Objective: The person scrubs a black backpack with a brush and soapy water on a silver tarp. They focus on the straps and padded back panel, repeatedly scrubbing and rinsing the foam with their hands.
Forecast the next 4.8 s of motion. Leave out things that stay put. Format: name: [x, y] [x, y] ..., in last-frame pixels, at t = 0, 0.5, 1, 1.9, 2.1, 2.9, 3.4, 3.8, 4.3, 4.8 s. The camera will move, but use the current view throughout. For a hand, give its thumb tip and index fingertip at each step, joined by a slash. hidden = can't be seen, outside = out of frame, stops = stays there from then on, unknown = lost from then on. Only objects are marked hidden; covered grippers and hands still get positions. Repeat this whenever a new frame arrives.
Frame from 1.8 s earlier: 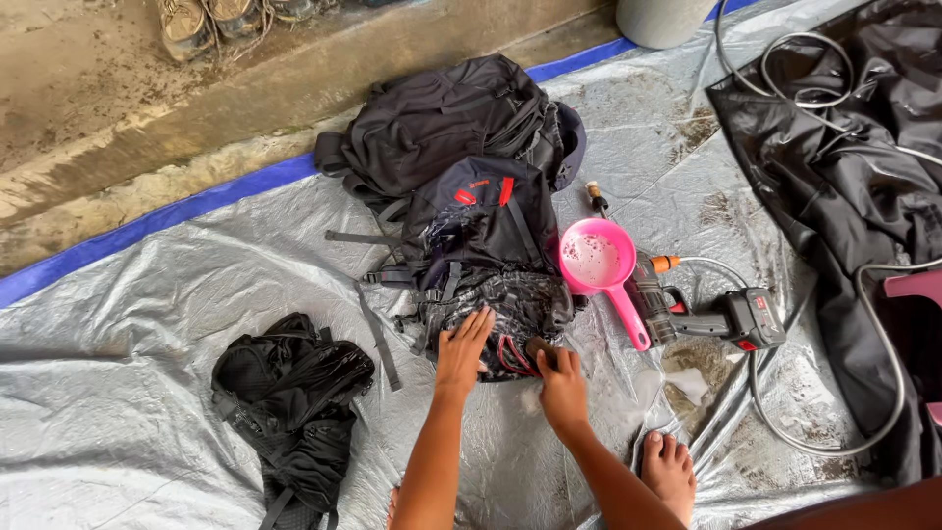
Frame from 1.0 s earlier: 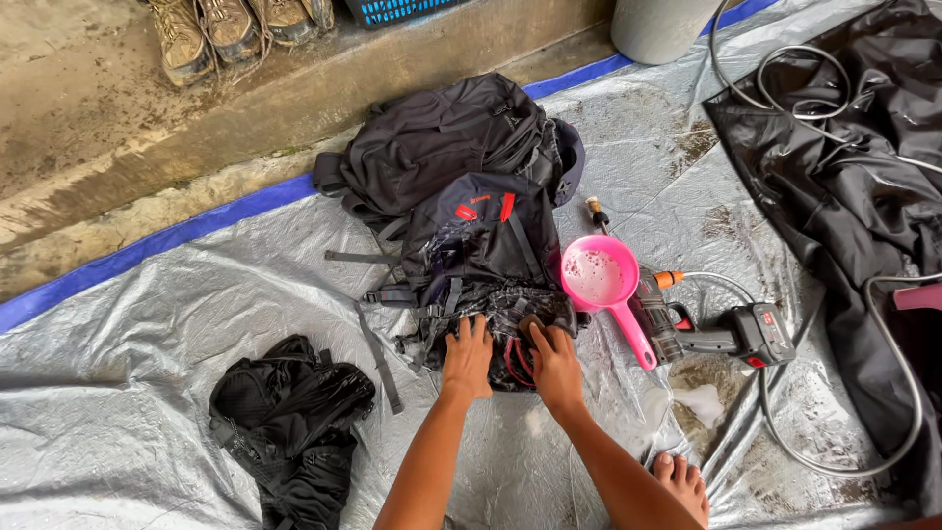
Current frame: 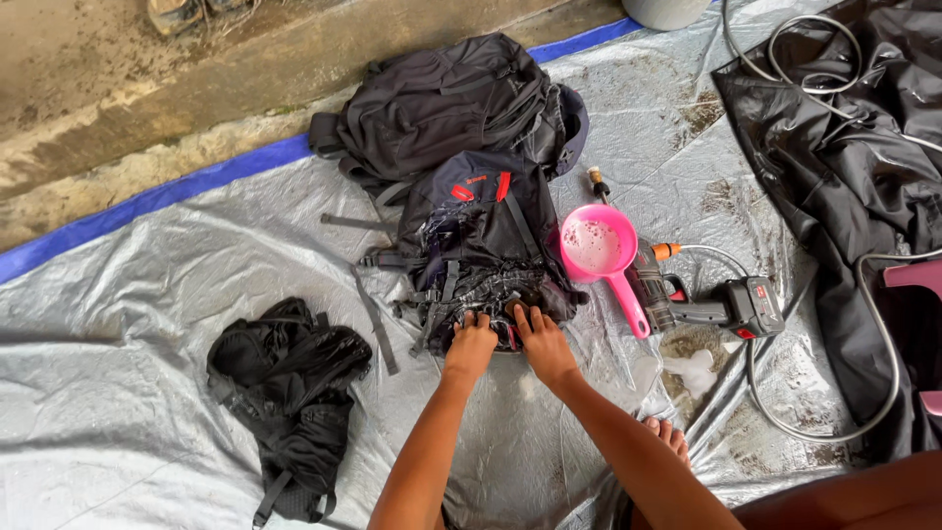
black backpack with red trim and beige padding: [483, 253] [475, 277] [479, 235] [497, 239] [494, 248] [536, 276] [488, 264] [488, 285] stops
small wooden scrub brush: [518, 311] [525, 295] [539, 177] [599, 196] [557, 171] [639, 236] [532, 281] [534, 315] [531, 334] [526, 339]
left hand: [477, 343]/[481, 337] [476, 328]/[472, 333] [430, 200]/[458, 175] [453, 221]/[480, 204] [458, 205]/[468, 182] [449, 260]/[490, 253] [490, 319]/[480, 281] [510, 371]/[485, 309] [499, 382]/[481, 304] [500, 380]/[482, 304]
right hand: [528, 345]/[517, 305] [543, 333]/[510, 292] [523, 248]/[513, 153] [598, 235]/[561, 164] [542, 209]/[531, 139] [606, 285]/[568, 209] [521, 303]/[530, 264] [523, 341]/[534, 301] [513, 355]/[520, 313] [508, 384]/[514, 304]

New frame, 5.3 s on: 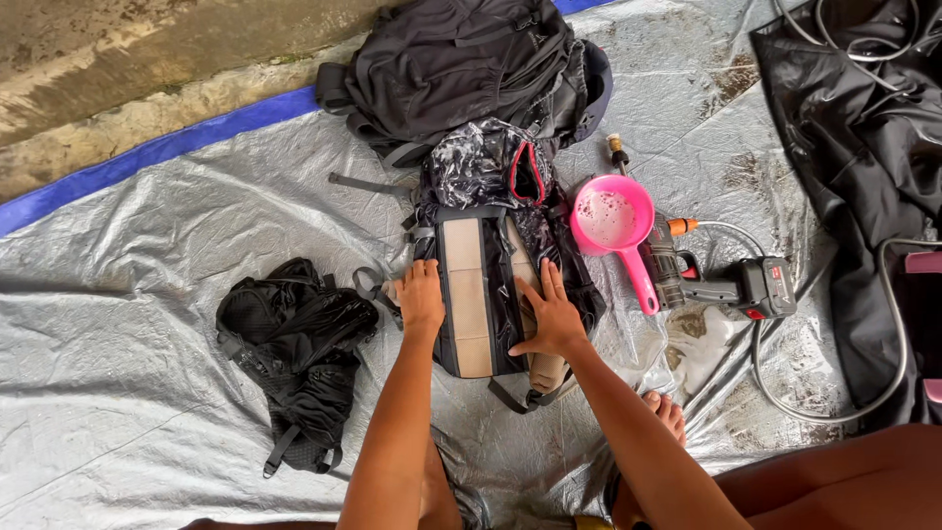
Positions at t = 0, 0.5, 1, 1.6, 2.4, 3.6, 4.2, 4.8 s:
small wooden scrub brush: [522, 305] [513, 295] [505, 285] [511, 276] [522, 283] [591, 221] [487, 293] [475, 224]
left hand: [429, 298]/[434, 265] [413, 313]/[411, 305] [422, 251]/[417, 245] [511, 371]/[518, 378] [507, 359]/[489, 298] [527, 346]/[499, 271] [485, 333]/[461, 273] [492, 334]/[469, 271]
right hand: [511, 356]/[516, 277] [515, 357]/[517, 279] [486, 301]/[499, 265] [480, 250]/[476, 244] [498, 297]/[517, 269] [586, 238]/[599, 225] [493, 298]/[495, 277] [475, 236]/[462, 206]

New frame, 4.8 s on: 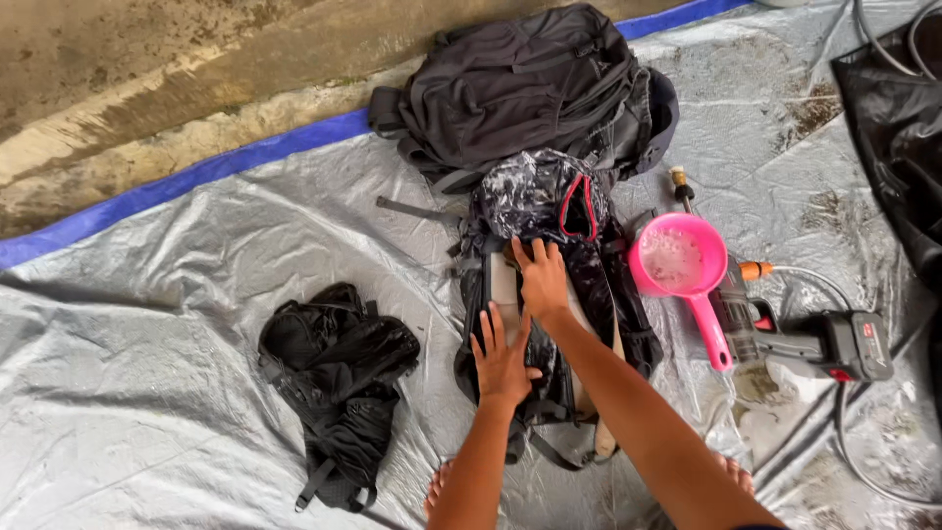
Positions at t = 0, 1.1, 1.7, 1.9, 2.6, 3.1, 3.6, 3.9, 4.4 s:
small wooden scrub brush: [527, 256] [532, 245] [533, 249] [531, 267] [527, 258] [523, 238] [530, 251] [537, 287] [531, 241]
right hand: [526, 269]/[515, 238] [520, 251]/[520, 224] [524, 272]/[527, 238] [521, 285]/[524, 250] [532, 282]/[515, 253] [532, 256]/[511, 234] [536, 270]/[516, 247] [545, 312]/[519, 282] [531, 261]/[519, 234]

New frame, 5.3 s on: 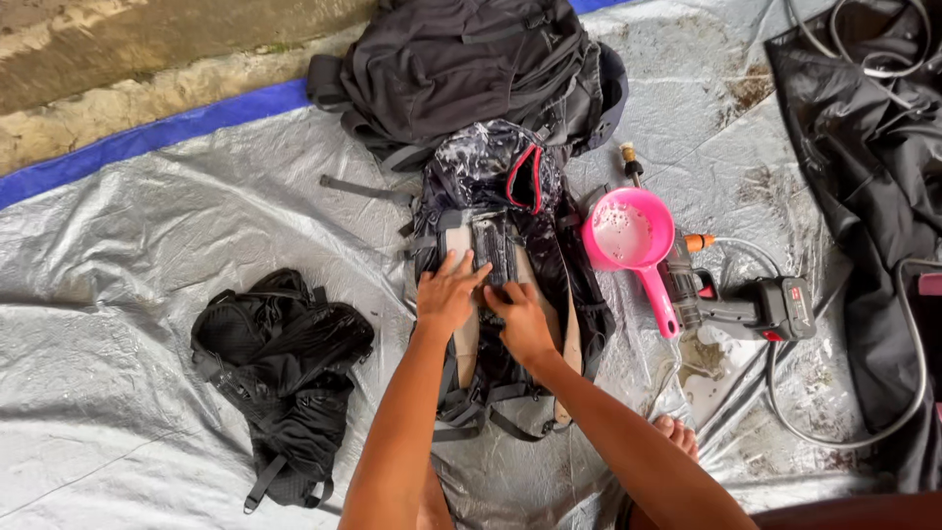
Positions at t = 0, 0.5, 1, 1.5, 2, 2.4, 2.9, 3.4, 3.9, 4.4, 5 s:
small wooden scrub brush: [500, 297] [499, 318] [492, 317] [496, 338] [514, 333] [492, 310] [467, 352] [463, 373] [458, 398] [449, 411] [467, 339]
left hand: [467, 293]/[492, 265] [482, 303]/[494, 265] [481, 295]/[491, 263] [492, 319]/[490, 248] [510, 299]/[508, 268] [472, 274]/[482, 237] [469, 308]/[483, 246] stops
right hand: [507, 330]/[485, 289] [510, 342]/[485, 314] [506, 338]/[478, 312] [511, 358]/[479, 340] [529, 349]/[496, 341] [512, 319]/[483, 293] [489, 363]/[450, 352] [454, 399]/[435, 391] [474, 398]/[445, 391] [462, 400]/[431, 401] [482, 346]/[452, 334]

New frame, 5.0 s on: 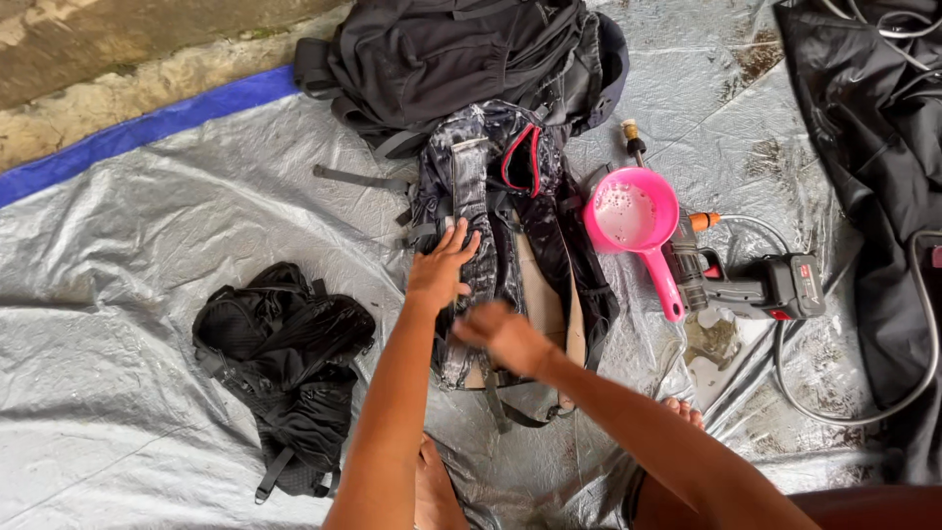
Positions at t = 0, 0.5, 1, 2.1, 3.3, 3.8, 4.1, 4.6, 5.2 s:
small wooden scrub brush: [469, 330] [451, 379] [465, 347] [487, 232] [499, 211] [484, 280] [487, 243] [488, 220] [493, 210]
left hand: [467, 293]/[481, 235] [446, 284]/[483, 235] [450, 285]/[480, 230] [489, 325]/[461, 264] [486, 326]/[475, 260] [467, 325]/[465, 258] [486, 324]/[467, 263] stops
right hand: [485, 336]/[454, 325] [475, 371]/[444, 361] [459, 343]/[448, 333] [485, 248]/[473, 227] [485, 218]/[492, 191] [471, 283]/[473, 256] [471, 252]/[479, 225] [472, 233]/[478, 204] [478, 219]/[483, 191]

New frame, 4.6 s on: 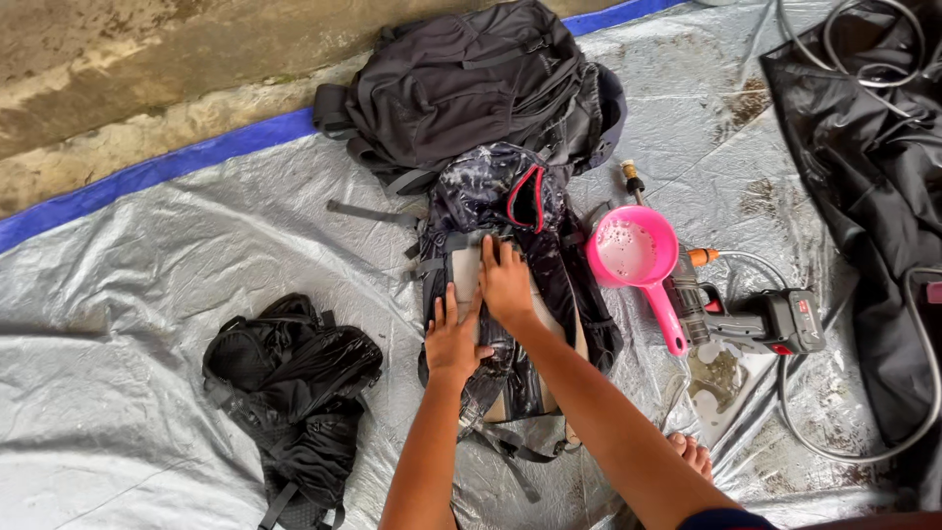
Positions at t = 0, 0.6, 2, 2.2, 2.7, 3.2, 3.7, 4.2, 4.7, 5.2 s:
small wooden scrub brush: [496, 252] [500, 242] [502, 311] [500, 298] [509, 317] [504, 305] [510, 269] [515, 254] [507, 230] [496, 281]
right hand: [480, 263]/[487, 236] [486, 250]/[491, 224] [490, 316]/[496, 290] [486, 303]/[489, 277] [496, 325]/[503, 298] [492, 312]/[501, 285] [499, 275]/[507, 249] [505, 264]/[513, 237] [497, 241]/[500, 214] [485, 288]/[483, 263]

